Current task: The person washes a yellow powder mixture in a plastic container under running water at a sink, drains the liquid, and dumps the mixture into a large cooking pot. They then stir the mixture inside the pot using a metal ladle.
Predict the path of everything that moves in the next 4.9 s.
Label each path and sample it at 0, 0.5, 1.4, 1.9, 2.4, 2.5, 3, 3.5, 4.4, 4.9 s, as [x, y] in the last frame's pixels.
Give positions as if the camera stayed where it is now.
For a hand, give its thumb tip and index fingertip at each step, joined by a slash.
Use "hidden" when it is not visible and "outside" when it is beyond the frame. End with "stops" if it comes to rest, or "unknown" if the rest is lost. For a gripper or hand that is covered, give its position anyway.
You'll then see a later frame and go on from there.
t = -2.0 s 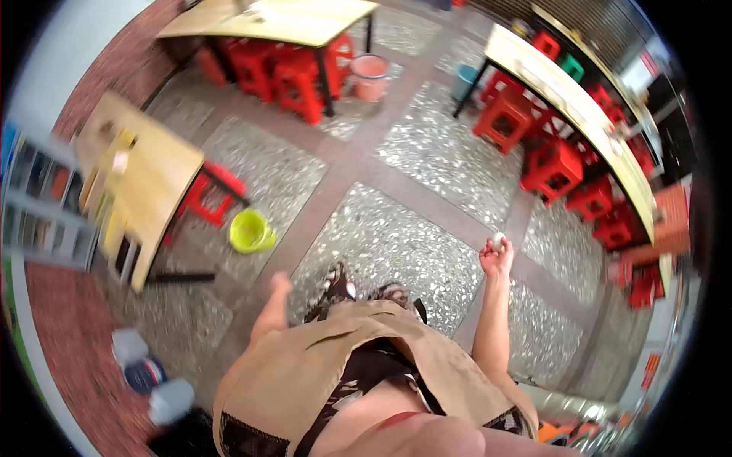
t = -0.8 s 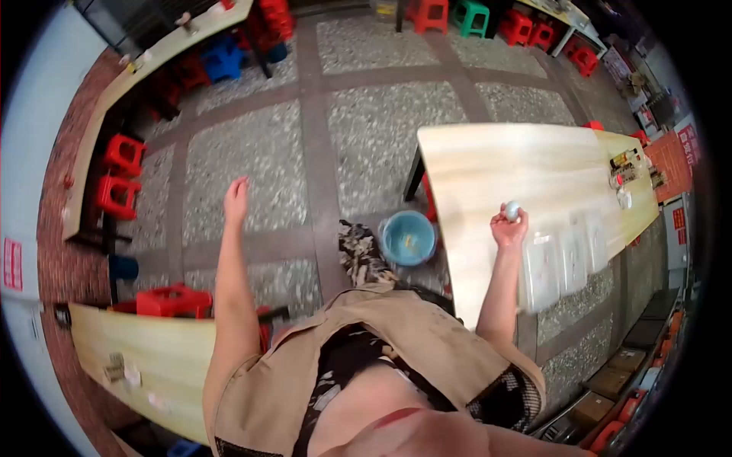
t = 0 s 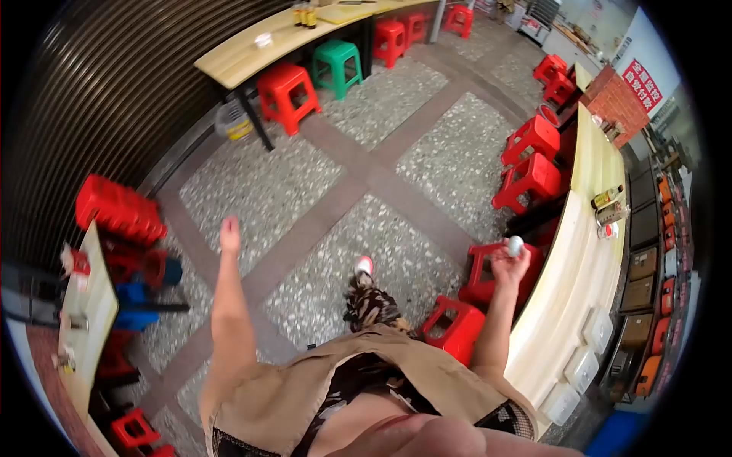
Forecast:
pale blue egg: [515, 246] [459, 49] outside hidden hidden hidden hidden hidden hidden hidden
left hand: [237, 229]/[237, 230] [278, 195]/[276, 200] [370, 22]/[370, 23] outside outside outside outside [503, 11]/[502, 12] [563, 35]/[563, 36] [593, 57]/[593, 58]
right hand: [520, 244]/[512, 237] [466, 49]/[457, 47] outside outside outside outside [517, 10]/[517, 14] [535, 25]/[536, 28] [582, 59]/[581, 58] [606, 67]/[606, 68]

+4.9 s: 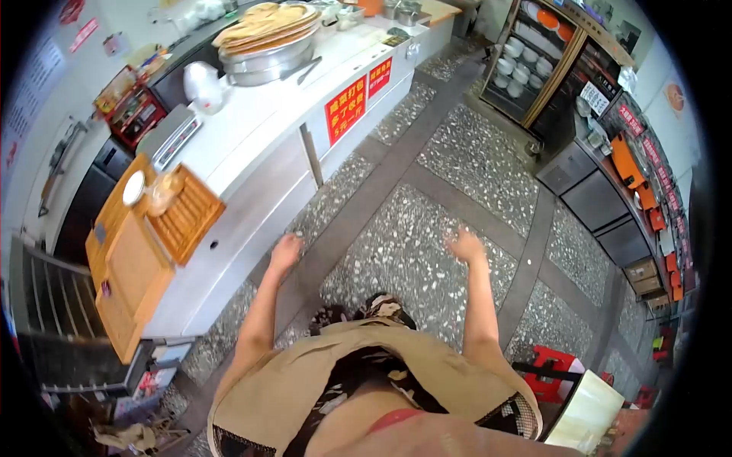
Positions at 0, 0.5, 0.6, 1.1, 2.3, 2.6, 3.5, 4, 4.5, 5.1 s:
green cloth: [397, 33] [397, 33] [397, 33] [397, 32] outside outside [517, 6] [540, 11] [555, 20] [556, 23]
left hand: [298, 249]/[296, 241] [383, 81]/[376, 72] [383, 58]/[374, 50] [405, 28]/[396, 26] outside outside [516, 3]/[517, 3] [534, 8]/[535, 8] [525, 16]/[524, 16] [526, 18]/[526, 19]
right hand: [463, 234]/[455, 228] [458, 80]/[457, 79] [450, 49]/[449, 48] [503, 68]/[503, 70] outside outside [519, 4]/[518, 5] [541, 9]/[542, 10] [556, 20]/[556, 20] [555, 22]/[556, 23]

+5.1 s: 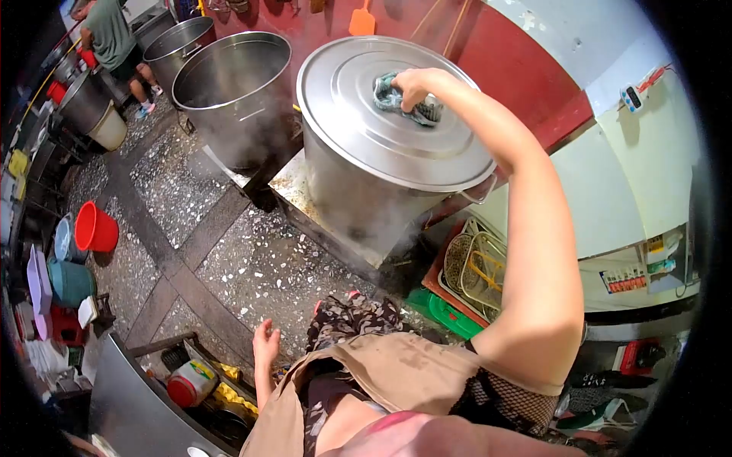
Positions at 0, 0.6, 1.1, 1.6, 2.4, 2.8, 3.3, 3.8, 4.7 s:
green cloth: [403, 98] [499, 109] hidden hidden [184, 345] [142, 421] hidden hidden hidden
large metal pot lid: [395, 112] [479, 145] [516, 193] [506, 210] hidden hidden hidden hidden hidden
left hand: [277, 331]/[269, 321] [309, 348]/[299, 335] [381, 372]/[372, 361] [377, 379]/[368, 368] [187, 354]/[190, 350] [142, 411]/[140, 421] [47, 252]/[44, 250] unknown
right hand: [408, 109]/[396, 91] [507, 117]/[508, 94] [508, 190]/[518, 177] [489, 208]/[498, 193] [201, 358]/[197, 353] [146, 199]/[148, 200] [73, 193]/[76, 193] [101, 133]/[104, 130] [54, 144]/[54, 145]

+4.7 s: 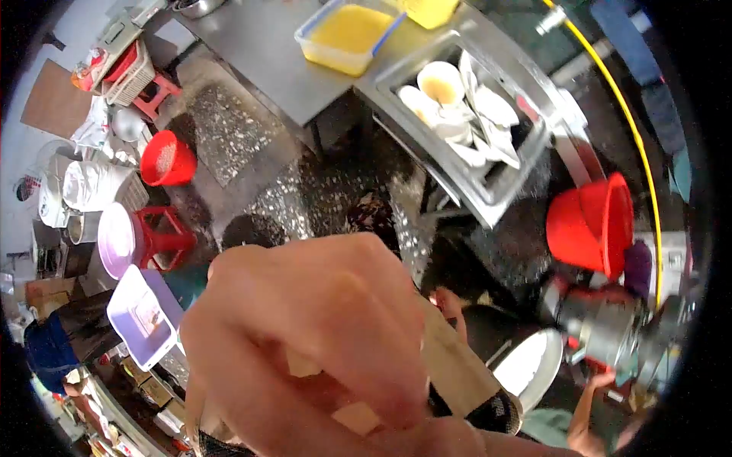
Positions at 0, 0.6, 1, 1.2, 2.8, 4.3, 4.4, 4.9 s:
clear plastic container of yellow grain: [349, 34] outside outside outside [496, 83] [501, 88] [500, 89] [502, 95]
left hand: outside outside outside outside [583, 30]/[582, 17] [415, 120]/[416, 126] [416, 114]/[420, 120] [471, 145]/[464, 140]
right hand: [441, 282]/[437, 286] [335, 51]/[330, 55] [348, 55]/[349, 58] [370, 72]/[370, 76] [459, 168]/[461, 169] stops

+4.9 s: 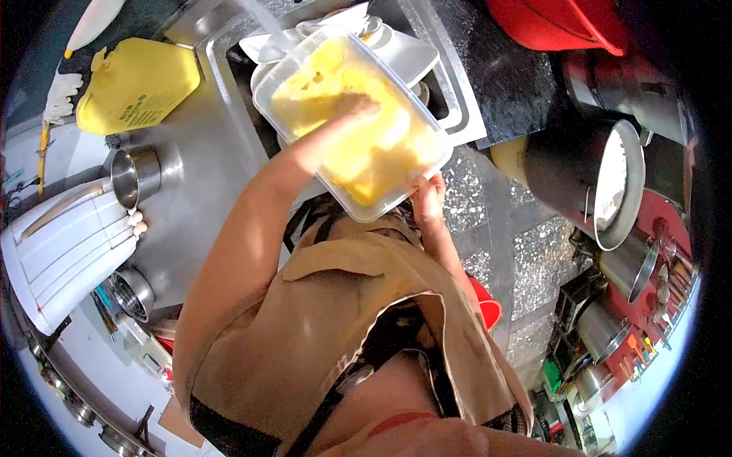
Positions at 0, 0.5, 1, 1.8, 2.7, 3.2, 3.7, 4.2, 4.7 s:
left hand: [381, 106]/[369, 102] [378, 181]/[380, 173] [314, 153]/[311, 151] [395, 165]/[400, 150] [318, 108]/[315, 102] [397, 145]/[390, 129] [352, 176]/[352, 177] [323, 97]/[323, 93] [319, 85]/[325, 79]

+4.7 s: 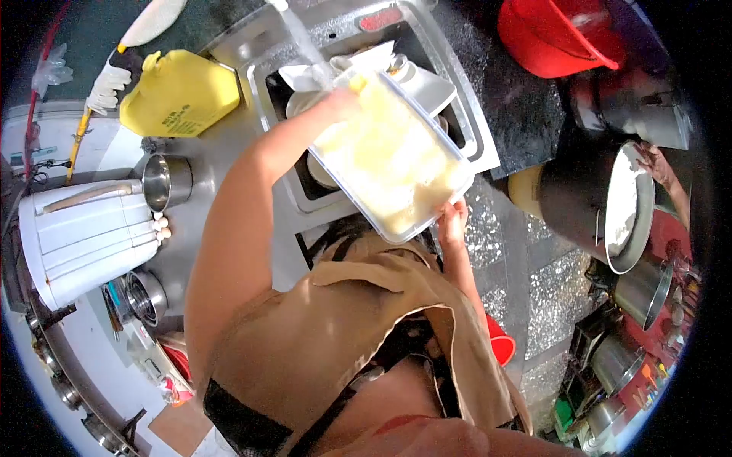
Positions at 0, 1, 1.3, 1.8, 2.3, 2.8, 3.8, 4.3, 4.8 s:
clear plastic container of yellow grain: [387, 153] [382, 150] [384, 151] [387, 153] [396, 155] [399, 171] [392, 176] [397, 177] [402, 178]
left hand: [350, 114]/[356, 110] [232, 16]/[235, 17] unknown

